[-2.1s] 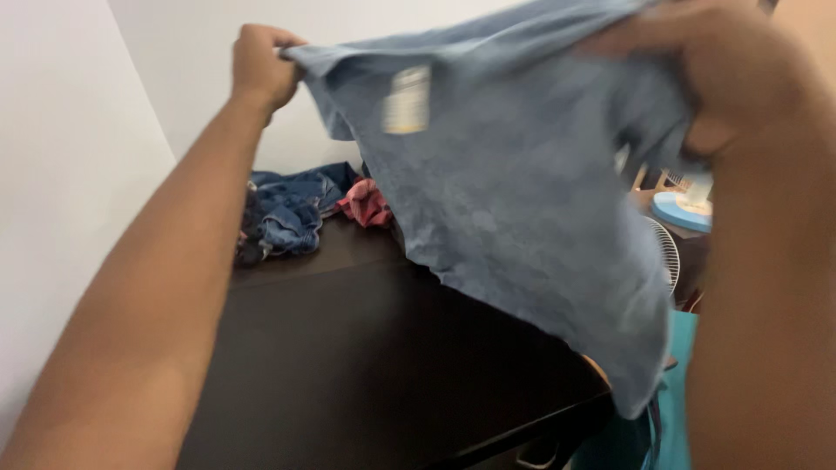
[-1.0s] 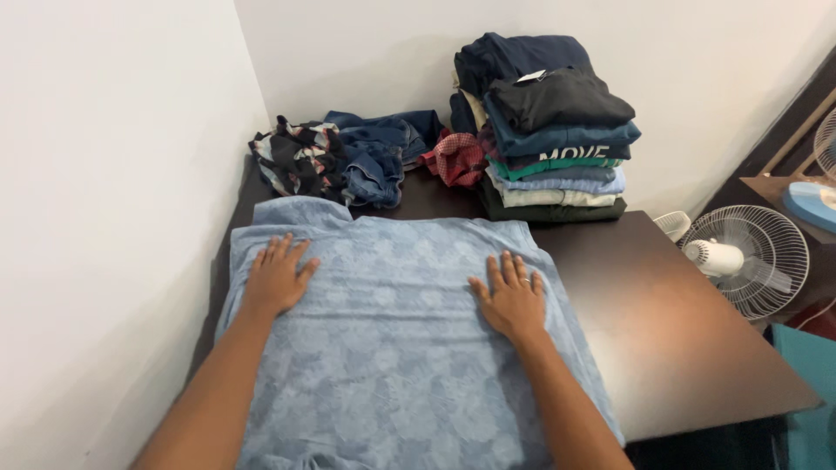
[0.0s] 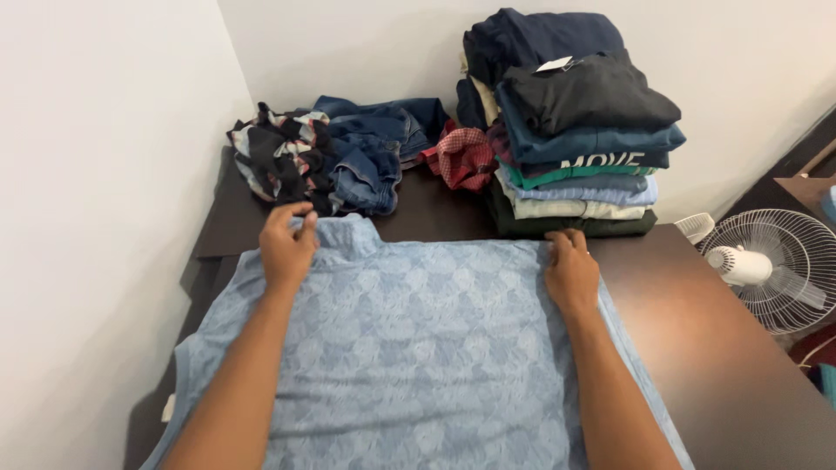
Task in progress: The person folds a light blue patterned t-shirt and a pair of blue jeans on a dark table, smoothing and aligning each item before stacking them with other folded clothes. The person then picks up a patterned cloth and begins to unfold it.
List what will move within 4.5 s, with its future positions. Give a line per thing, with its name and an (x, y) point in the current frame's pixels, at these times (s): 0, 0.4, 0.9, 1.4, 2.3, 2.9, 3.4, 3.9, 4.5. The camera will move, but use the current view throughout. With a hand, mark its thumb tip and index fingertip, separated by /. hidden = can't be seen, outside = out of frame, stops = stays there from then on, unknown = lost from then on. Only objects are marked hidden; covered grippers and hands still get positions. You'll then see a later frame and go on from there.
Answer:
light blue patterned t-shirt: (425, 379) (426, 379) (424, 393) (427, 387) (422, 375) (421, 365) (417, 386) (428, 415) (428, 414)
left hand: (315, 214)/(308, 207) (309, 238)/(307, 229) (308, 234)/(305, 216) (315, 241)/(311, 239) (324, 227)/(322, 225) (321, 217)/(322, 212) (285, 224)/(284, 214) (234, 354)/(264, 315) (338, 319)/(332, 292)
right hand: (552, 245)/(547, 231) (547, 256)/(545, 246) (563, 256)/(558, 248) (557, 259)/(551, 247) (545, 241)/(555, 236) (555, 236)/(562, 226) (587, 263)/(597, 251) (622, 330)/(616, 314) (611, 323)/(640, 319)

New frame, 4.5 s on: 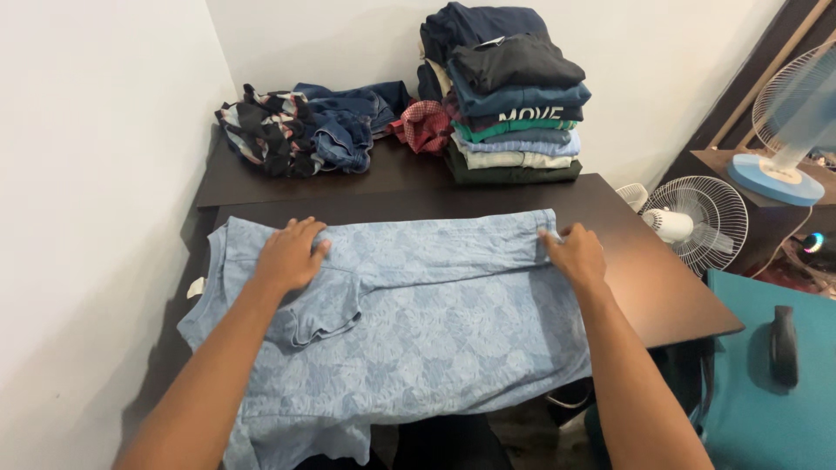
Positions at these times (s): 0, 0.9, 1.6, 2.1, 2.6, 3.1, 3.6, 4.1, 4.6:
light blue patterned t-shirt: (405, 320) (415, 292) (402, 280) (394, 276) (387, 282) (389, 277) (395, 277) (402, 273) (401, 269)
left hand: (326, 246)/(321, 226) (328, 220)/(311, 193) (319, 220)/(306, 191) (271, 285)/(286, 259) (275, 213)/(261, 202) (273, 231)/(277, 215) (297, 233)/(298, 209) (297, 233)/(297, 209) (392, 331)/(389, 321)
right hand: (546, 237)/(569, 235) (470, 213)/(487, 191) (508, 186)/(519, 176) (368, 261)/(351, 241) (355, 207)/(365, 205) (365, 212)/(364, 195) (369, 229)/(371, 201) (497, 233)/(506, 205) (465, 300)/(480, 291)

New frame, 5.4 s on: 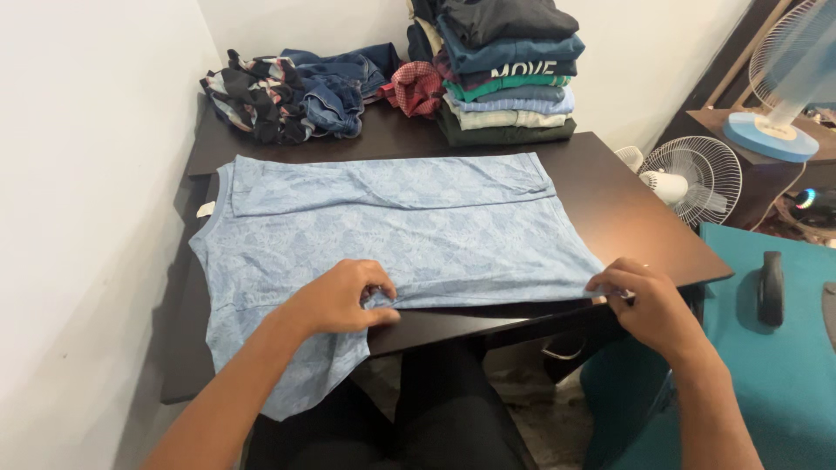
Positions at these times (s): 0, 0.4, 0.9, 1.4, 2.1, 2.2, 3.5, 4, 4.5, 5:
light blue patterned t-shirt: (392, 242) (397, 240) (395, 242) (396, 245) (396, 244) (396, 247) (388, 207) (390, 208) stops
left hand: (386, 315)/(388, 301) (384, 306)/(377, 301) (388, 331)/(382, 325) (328, 321)/(348, 309) (201, 388)/(287, 340) (237, 385)/(264, 360) (252, 210)/(241, 201) (277, 229)/(259, 197) (251, 193)/(252, 188) (246, 208)/(220, 236)
right hand: (603, 294)/(588, 288) (615, 285)/(605, 268) (596, 295)/(607, 281) (621, 314)/(590, 275) (602, 326)/(558, 292) (596, 322)/(561, 286) (515, 186)/(519, 169) (345, 180)/(344, 162) (340, 177)/(344, 174) (340, 201)/(343, 198)

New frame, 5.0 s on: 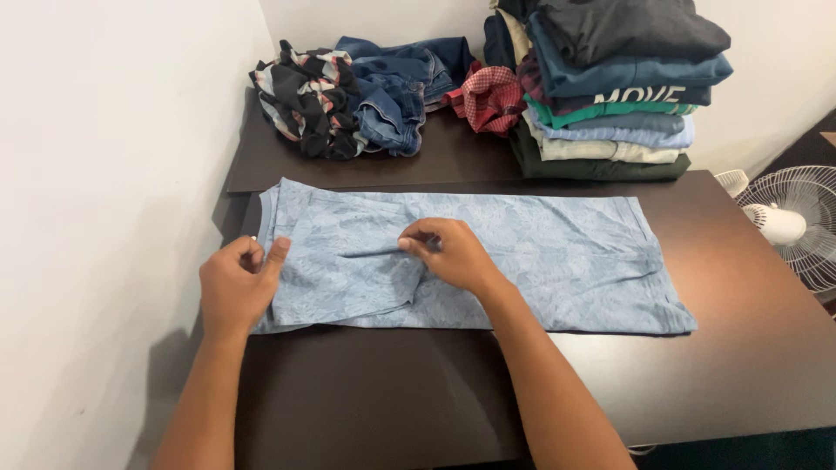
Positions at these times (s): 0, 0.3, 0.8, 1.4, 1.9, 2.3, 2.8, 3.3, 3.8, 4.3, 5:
light blue patterned t-shirt: (464, 264) (466, 263) (467, 260) (455, 259) (447, 258) (451, 258) (423, 264) (429, 267) (425, 265) (412, 260) (409, 262)
left hand: (286, 246)/(254, 276) (287, 261)/(268, 251) (319, 251)/(305, 230) (372, 299)/(366, 250) (372, 303)/(366, 252) (465, 274)/(463, 239) (558, 206)/(568, 195) (552, 200)/(577, 197) (531, 184)/(552, 180) (557, 229)/(553, 193) (585, 215)/(587, 206)
right hand: (397, 251)/(400, 244) (389, 275)/(398, 260) (387, 245)/(390, 225) (468, 253)/(479, 216) (638, 224)/(660, 230) (638, 231)/(667, 247) (639, 231)/(663, 245) (616, 241)/(657, 248) (576, 240)/(605, 212) (573, 296)/(589, 275) (567, 282)/(588, 249)

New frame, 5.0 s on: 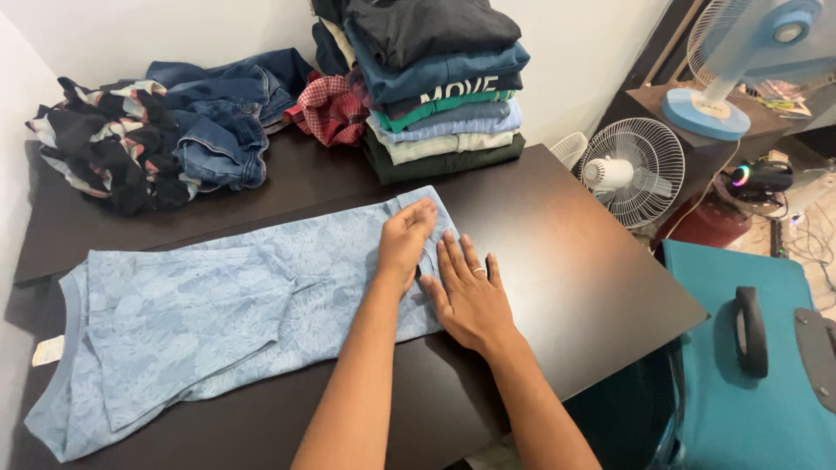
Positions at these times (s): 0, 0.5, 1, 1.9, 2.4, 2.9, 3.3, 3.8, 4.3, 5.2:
light blue patterned t-shirt: (268, 303) (264, 305) (260, 305) (223, 312) (222, 313) (232, 319) (251, 326) (177, 322) (135, 354) (150, 368)
left hand: (434, 212)/(436, 202) (410, 259)/(406, 235) (302, 238)/(334, 229) (291, 267)/(279, 225) (292, 283)/(292, 240) (289, 288)/(291, 242) (313, 275)/(310, 242) (129, 248)/(136, 241) (119, 350)/(92, 287) (160, 310)/(161, 271)
right hand: (428, 282)/(443, 244) (447, 247)/(466, 237) (402, 229)/(420, 205) (300, 274)/(295, 244) (301, 296)/(294, 262) (343, 278)/(377, 258) (364, 294)/(389, 262) (124, 361)/(119, 319) (135, 350)/(139, 305) (144, 361)/(144, 317)

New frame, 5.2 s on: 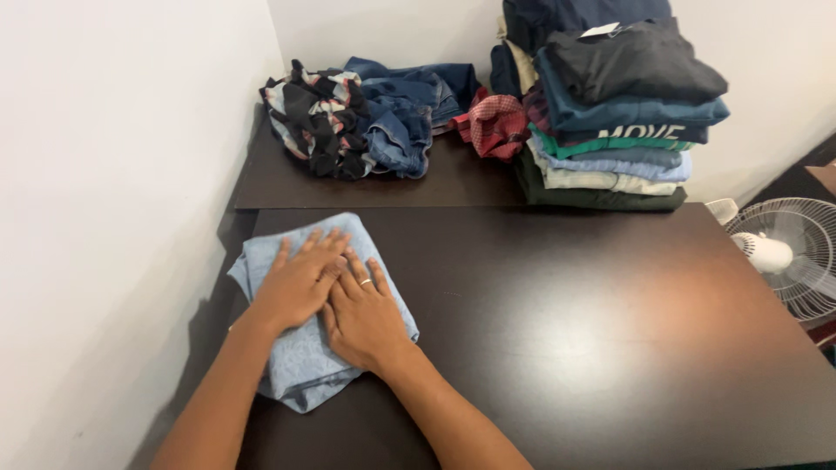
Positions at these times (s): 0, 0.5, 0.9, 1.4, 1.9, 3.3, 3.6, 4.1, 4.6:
light blue patterned t-shirt: (320, 311) (326, 313) (374, 309) (378, 314) (411, 273) (435, 297) (436, 298) (437, 303) (514, 245)
left hand: (338, 265)/(342, 232) (304, 254)/(286, 238) (326, 289)/(297, 261) (339, 280)/(321, 264) (316, 300)/(337, 298) (386, 286)/(389, 261) (395, 297)/(372, 235) (397, 307)/(386, 273) (478, 243)/(461, 175)
right hand: (323, 303)/(327, 267) (352, 310)/(349, 272) (420, 284)/(474, 275) (427, 303)/(454, 270) (501, 285)/(480, 268) (484, 283)/(497, 277) (484, 285)/(497, 280) (498, 287)/(503, 283) (579, 265)/(581, 241)

